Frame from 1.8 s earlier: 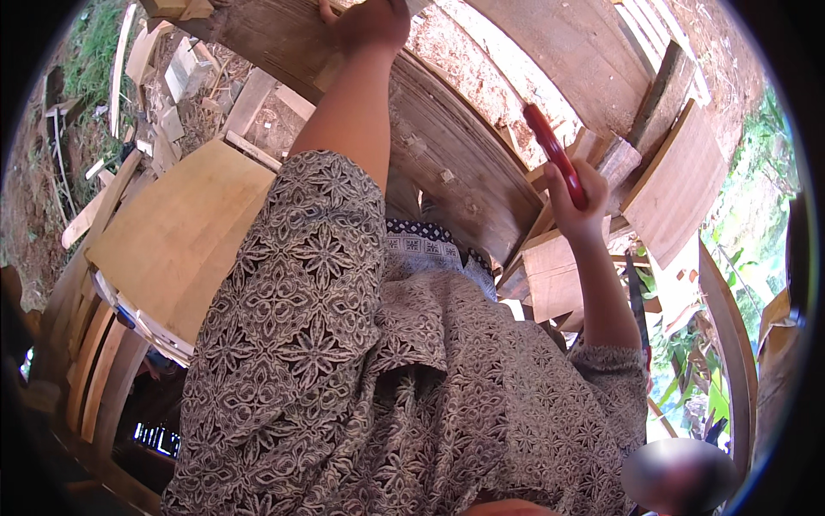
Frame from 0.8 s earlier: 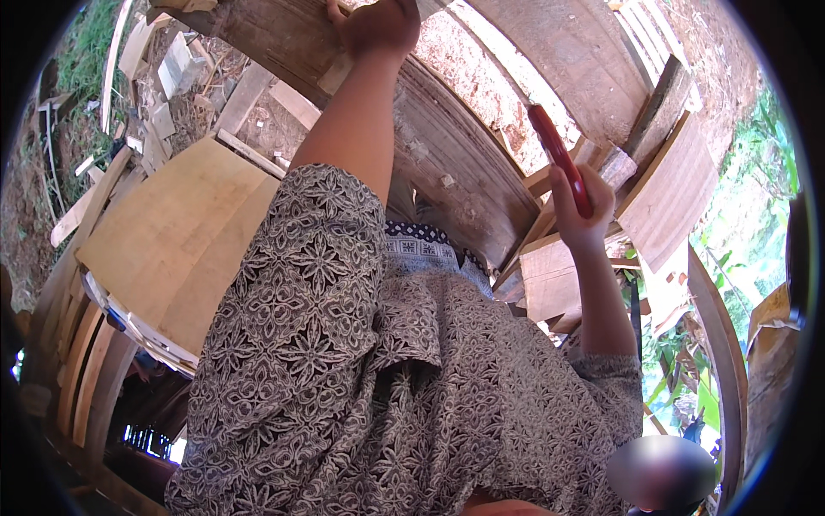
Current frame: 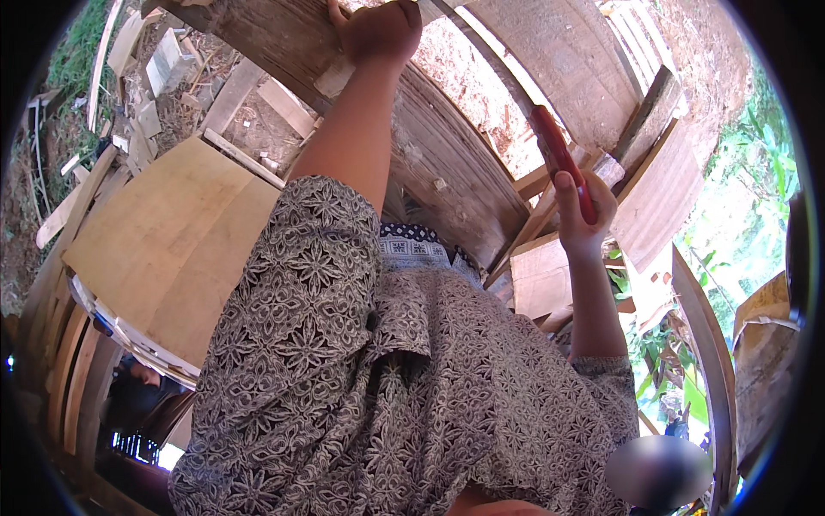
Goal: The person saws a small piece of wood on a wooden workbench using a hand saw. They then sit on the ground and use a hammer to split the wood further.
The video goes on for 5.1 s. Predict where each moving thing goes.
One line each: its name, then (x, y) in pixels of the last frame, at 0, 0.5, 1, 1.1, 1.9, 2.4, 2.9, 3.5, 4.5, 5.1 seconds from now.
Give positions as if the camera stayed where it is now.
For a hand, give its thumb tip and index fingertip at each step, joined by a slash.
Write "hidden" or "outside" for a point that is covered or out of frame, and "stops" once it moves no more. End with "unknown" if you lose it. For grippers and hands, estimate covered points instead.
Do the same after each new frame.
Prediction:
hand saw with red handle: (538, 114) (551, 134) (533, 133) (527, 136) (494, 140) (519, 140) (444, 74) (461, 112) (463, 102) (424, 59)
small pale strip of wood: (389, 34) (388, 35) (386, 29) (378, 31) (350, 45) (349, 42) (352, 44) (357, 49) (349, 39) (350, 35)
left hand: outside/(391, 21) outside/(392, 23) outside (387, 1)/outside (356, 22)/(344, 21) (358, 24)/(345, 23) (359, 25)/(346, 23) (365, 26)/(349, 25) (367, 18)/(347, 18) (362, 18)/(342, 20)
right hand: (560, 172)/(558, 184) (571, 194)/(578, 215) (553, 194)/(550, 210) (546, 195)/(546, 211) (515, 201)/(527, 225) (545, 211)/(547, 229) (473, 133)/(483, 161) (482, 176)/(503, 209) (493, 174)/(507, 206) (450, 114)/(475, 146)

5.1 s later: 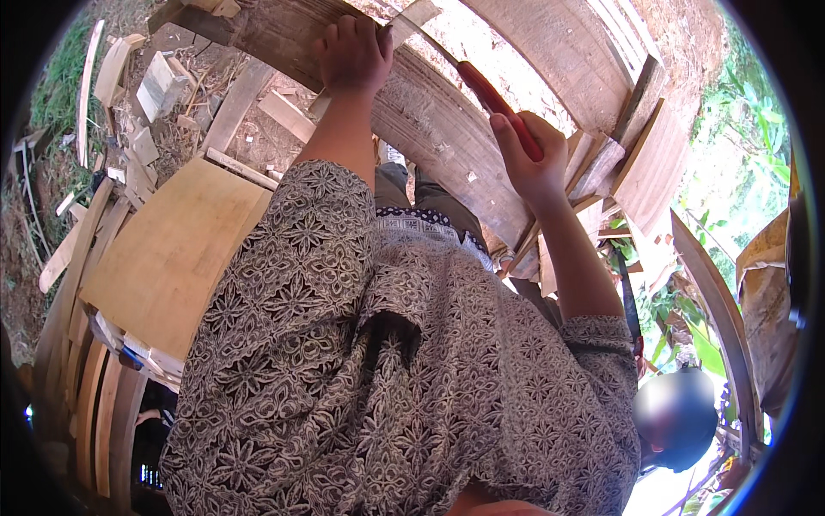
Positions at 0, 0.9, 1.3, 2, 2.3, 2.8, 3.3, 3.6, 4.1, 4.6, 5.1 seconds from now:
hand saw with red handle: (465, 71) (499, 95) (497, 91) (533, 158) (537, 159) (513, 126) (441, 44) (492, 98) (503, 90) (460, 53) (481, 68)
left hand: (387, 29)/(367, 30) (387, 27)/(369, 30) (385, 27)/(368, 31) (382, 28)/(367, 29) (382, 28)/(368, 27) (385, 28)/(369, 31) (383, 28)/(368, 30) (383, 28)/(367, 28) (370, 25)/(357, 25) (389, 33)/(376, 33) (382, 24)/(369, 25)
right hand: (493, 118)/(512, 144) (527, 147)/(534, 168) (525, 144)/(535, 167) (548, 201)/(553, 215) (553, 211)/(555, 220) (537, 175)/(546, 196) (470, 86)/(486, 107) (517, 143)/(524, 160) (534, 140)/(555, 167) (488, 94)/(510, 115) (509, 114)/(526, 134)

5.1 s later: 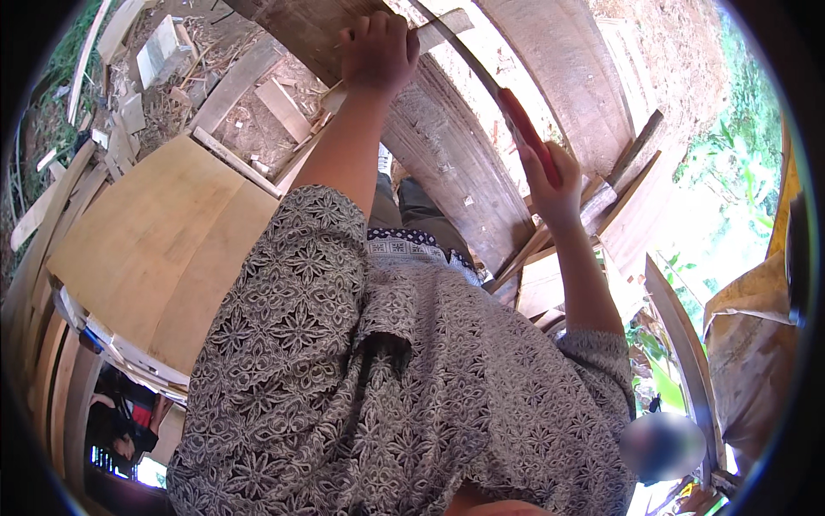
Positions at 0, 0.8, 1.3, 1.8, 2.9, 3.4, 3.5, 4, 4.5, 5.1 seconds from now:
hand saw with red handle: (504, 98) (496, 83) (499, 105) (512, 105) (515, 115) (480, 60) (479, 57) (486, 93) (536, 127) (492, 85)
left hand: (411, 32)/(399, 31) (411, 30)/(396, 28) (408, 18)/outside (410, 35)/(406, 24) (411, 34)/(406, 26) (412, 34)/(400, 21) (412, 34)/(394, 18) (418, 31)/(391, 16) stops
right hand: (523, 148)/(534, 169) (513, 134)/(520, 159) (514, 158)/(527, 184) (534, 162)/(548, 187) (535, 170)/(544, 190) (506, 110)/(515, 130) (503, 115)/(514, 138) (502, 149)/(513, 163) (557, 188)/(560, 208) (511, 139)/(523, 154)

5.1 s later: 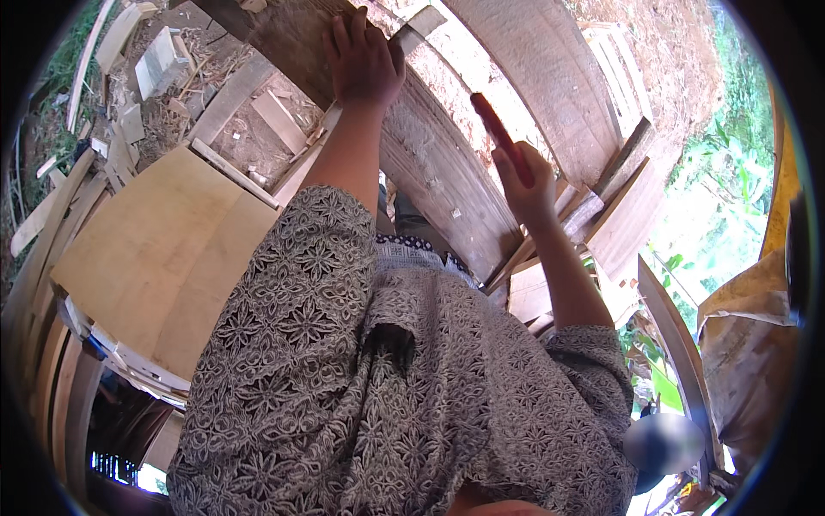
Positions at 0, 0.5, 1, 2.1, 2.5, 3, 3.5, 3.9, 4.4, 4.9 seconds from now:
hand saw with red handle: (476, 101) (464, 106) (478, 107) (451, 96) (445, 51) (450, 51) (481, 48) (472, 95) (504, 134) (514, 134)
left hand: (401, 38)/(378, 31) (389, 51)/(378, 49) (391, 58)/(382, 53) (389, 50)/(384, 45) stops
right hand: (494, 152)/(506, 166) (479, 162)/(489, 178) (499, 170)/(509, 180) (457, 147)/(477, 112) (466, 95)/(473, 56) (471, 62)/(478, 47) (507, 87)/(515, 61) (495, 146)/(507, 118) (526, 203)/(538, 170) (537, 215)/(545, 176)

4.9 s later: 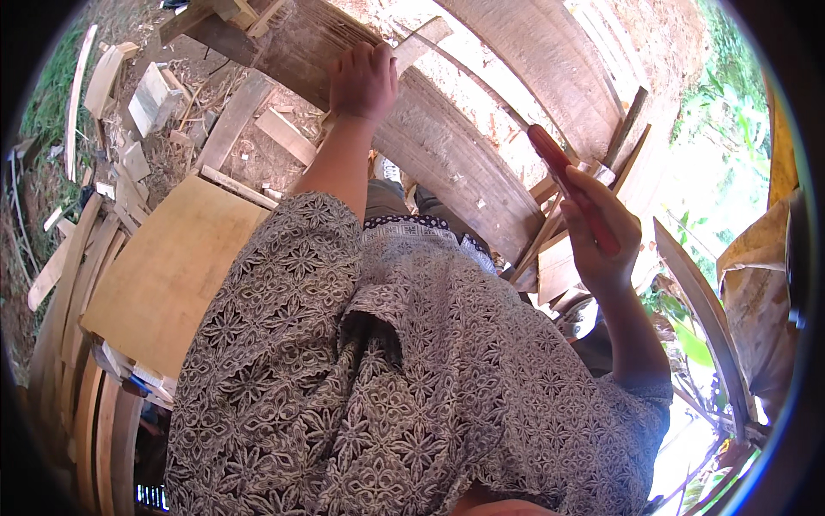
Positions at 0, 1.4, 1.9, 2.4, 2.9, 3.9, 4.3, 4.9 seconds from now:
hand saw with red handle: (535, 134) (512, 116) (470, 80) (476, 76) (443, 38) (508, 108) (474, 81) (521, 119)
right hand: (563, 206)/(567, 170) (538, 181)/(540, 134) (488, 122)/(491, 90) (496, 124)/(501, 83) (459, 53)/(448, 34) (535, 149)/(535, 113) (492, 126)/(499, 94) (548, 174)/(551, 138)

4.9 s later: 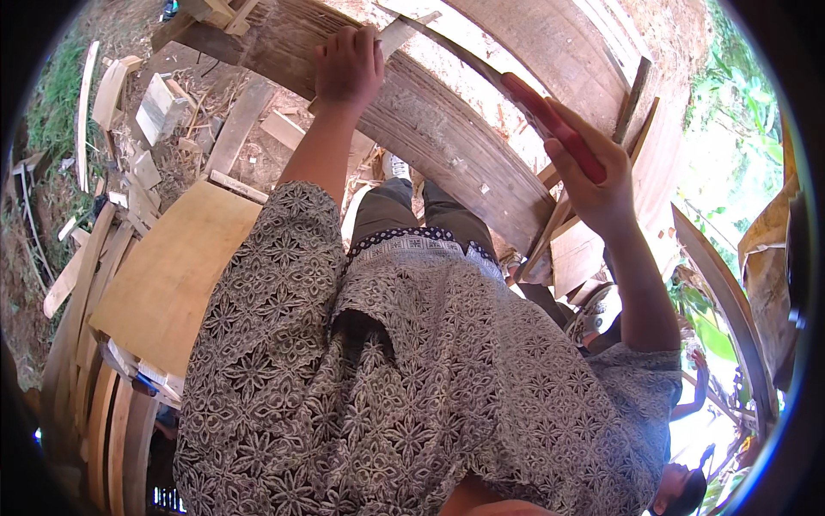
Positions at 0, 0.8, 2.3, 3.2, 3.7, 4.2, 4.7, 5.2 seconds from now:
hand saw with red handle: (509, 85) (499, 99) (489, 57) (489, 44) (494, 103) (446, 37) (504, 88) (597, 203)
left hand: (380, 45)/(373, 38) (372, 38)/(364, 31) (386, 44)/(380, 38) (380, 40)/(372, 35) (378, 37)/(372, 31) (388, 43)/(381, 35) (390, 41)/(379, 32) (374, 60)/(361, 55)
right hand: (545, 142)/(545, 103) (522, 146)/(526, 117) (540, 110)/(539, 69) (525, 84)/(519, 63) (517, 159)/(522, 127) (469, 66)/(467, 50) (533, 118)/(534, 97) (610, 262)/(617, 228)

